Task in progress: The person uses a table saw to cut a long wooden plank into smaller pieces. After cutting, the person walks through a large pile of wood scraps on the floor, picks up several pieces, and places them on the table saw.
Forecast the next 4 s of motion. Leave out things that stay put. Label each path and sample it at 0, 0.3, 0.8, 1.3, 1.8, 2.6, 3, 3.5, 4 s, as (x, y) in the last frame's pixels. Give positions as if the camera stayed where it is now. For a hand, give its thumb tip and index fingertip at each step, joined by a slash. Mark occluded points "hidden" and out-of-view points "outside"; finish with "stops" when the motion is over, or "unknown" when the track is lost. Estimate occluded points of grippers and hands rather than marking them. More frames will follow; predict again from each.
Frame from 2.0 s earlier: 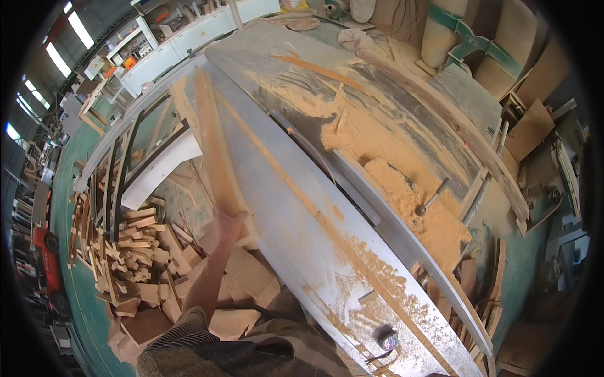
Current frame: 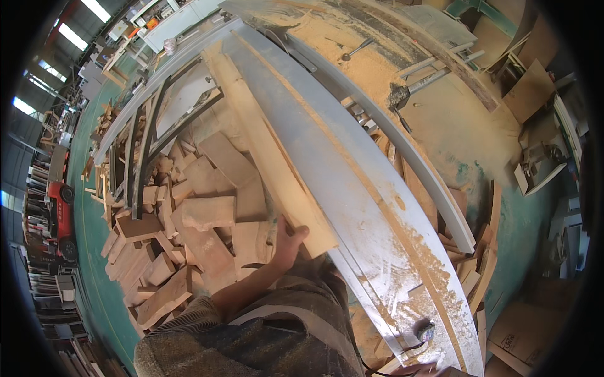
long wooden plank: (267, 151) (287, 176) (298, 202) (287, 178) (288, 185) (312, 185) (312, 162) (331, 127) (340, 110)
left hand: (308, 228)/(299, 214) (334, 273)/(325, 253) (266, 180)/(273, 181) (270, 155)/(273, 156) (259, 156)/(273, 153) (258, 141)/(277, 130) (274, 133)/(293, 125) (315, 106)/(315, 109) (327, 105)/(319, 100)

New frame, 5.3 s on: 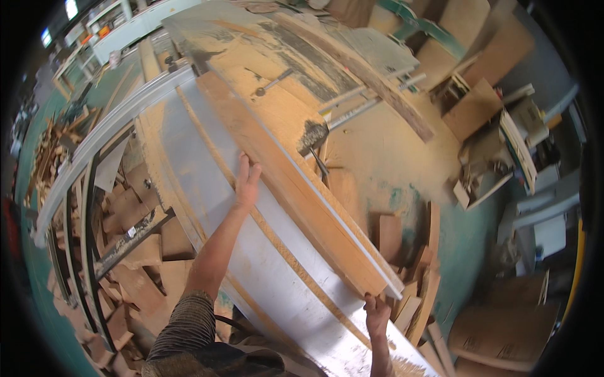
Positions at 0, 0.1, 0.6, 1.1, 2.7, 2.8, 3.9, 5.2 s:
long wooden plank: (286, 181) (278, 184) (309, 216) (313, 223) (302, 201) (301, 199) (290, 183) (284, 173)
left hand: (254, 167)/(243, 152) (252, 175)/(240, 158) (258, 170)/(256, 162) (258, 172)/(260, 166) (272, 185)/(258, 172) (276, 185)/(260, 171) (270, 172)/(257, 160) (258, 159)/(248, 145)
right hand: (368, 292)/(366, 297) (368, 292)/(365, 297) (357, 291)/(354, 298) (357, 292)/(356, 302) (365, 304)/(359, 308) (364, 302)/(359, 307) (359, 284)/(354, 296) (348, 275)/(345, 288)

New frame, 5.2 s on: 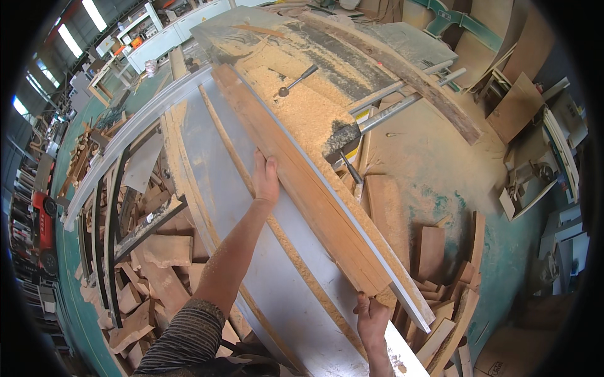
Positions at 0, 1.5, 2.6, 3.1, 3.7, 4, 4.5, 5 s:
long wooden plank: (294, 172) (285, 163) (280, 156) (278, 154) (276, 152) (276, 151) (274, 148) (272, 147)
left hand: (272, 158)/(264, 144) (264, 149)/(258, 136) (261, 143)/(254, 131) (260, 141)/(255, 130) (259, 138)/(255, 129) (258, 137)/(254, 129) (256, 135)/(252, 126) (254, 132)/(250, 122)
right hand: (361, 294)/(357, 309) (352, 283)/(349, 299) (347, 276)/(344, 294) (345, 274)/(343, 292) (344, 271)/(342, 289) (343, 270)/(340, 288) (340, 266)/(338, 286) (338, 263)/(335, 282)

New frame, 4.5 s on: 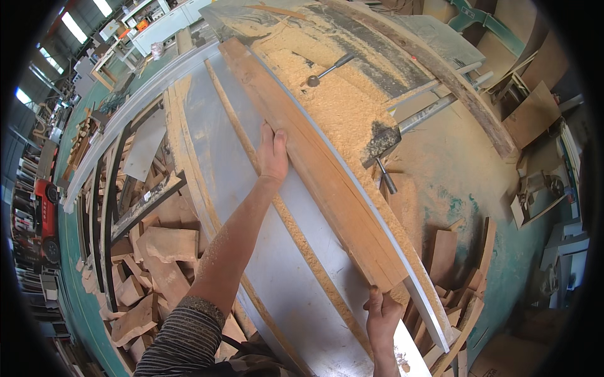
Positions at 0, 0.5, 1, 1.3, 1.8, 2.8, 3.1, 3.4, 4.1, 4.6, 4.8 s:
long wooden plank: (305, 151) (302, 149) (300, 143) (298, 141) (296, 137) (291, 129) (290, 127) (289, 126) (286, 121) (284, 118) (283, 115)
left hand: (281, 131)/(274, 119) (278, 128)/(272, 115) (277, 124)/(271, 114) (275, 123)/(270, 114) (274, 119)/(269, 113) (270, 112)/(266, 109) (270, 110)/(266, 108) (269, 108)/(264, 106) (267, 105)/(263, 104) stops
right hand: (375, 288)/(368, 306) (372, 284)/(365, 302) (370, 280)/(363, 300) (369, 278)/(363, 298) (366, 273)/(360, 294) (363, 264)/(356, 286) (362, 261)/(356, 286) (362, 260)/(355, 285) (360, 255)/(354, 278) (360, 250)/(353, 273) (360, 249)/(354, 272)

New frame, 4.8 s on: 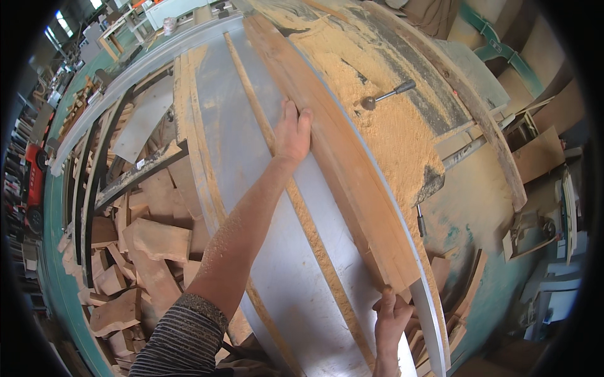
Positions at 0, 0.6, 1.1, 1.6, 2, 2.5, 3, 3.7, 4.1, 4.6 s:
long wooden plank: (330, 135) (330, 126) (328, 125) (325, 125) (324, 121) (321, 117) (317, 113) (314, 108) (312, 105) (309, 102)
left hand: (307, 110)/(296, 107) (309, 111)/(298, 107) (312, 116)/(296, 106) (309, 113)/(297, 105) (307, 110)/(295, 103) (307, 106)/(294, 99) (305, 103)/(291, 97) (301, 98)/(290, 94) (298, 94)/(288, 90) (296, 92)/(286, 89)
right hand: (389, 289)/(376, 306) (393, 286)/(380, 306) (394, 287)/(384, 304) (390, 288)/(380, 299) (391, 284)/(381, 298) (393, 281)/(384, 302) (392, 278)/(380, 300) (391, 271)/(381, 297) (389, 267)/(380, 294) (387, 260)/(377, 289)

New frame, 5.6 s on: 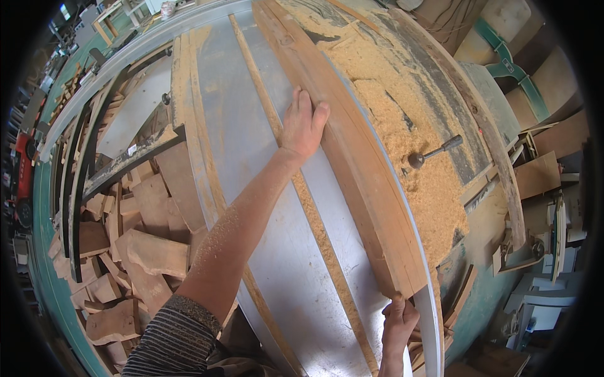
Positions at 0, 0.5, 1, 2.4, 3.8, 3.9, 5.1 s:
long wooden plank: (343, 127) (338, 118) (331, 108) (327, 96) (320, 88) (319, 88) (311, 76)
left hand: (325, 106)/(308, 96) (320, 96)/(305, 89) (314, 87)/(300, 83) (314, 121)/(312, 111) (306, 117)/(304, 100) (306, 116)/(303, 100) (295, 99)/(294, 85)
right hand: (400, 294)/(388, 315) (399, 285)/(385, 307) (395, 274)/(383, 298) (388, 259)/(378, 278) (383, 246)/(373, 271) (383, 245)/(373, 270) (375, 220)/(365, 246)

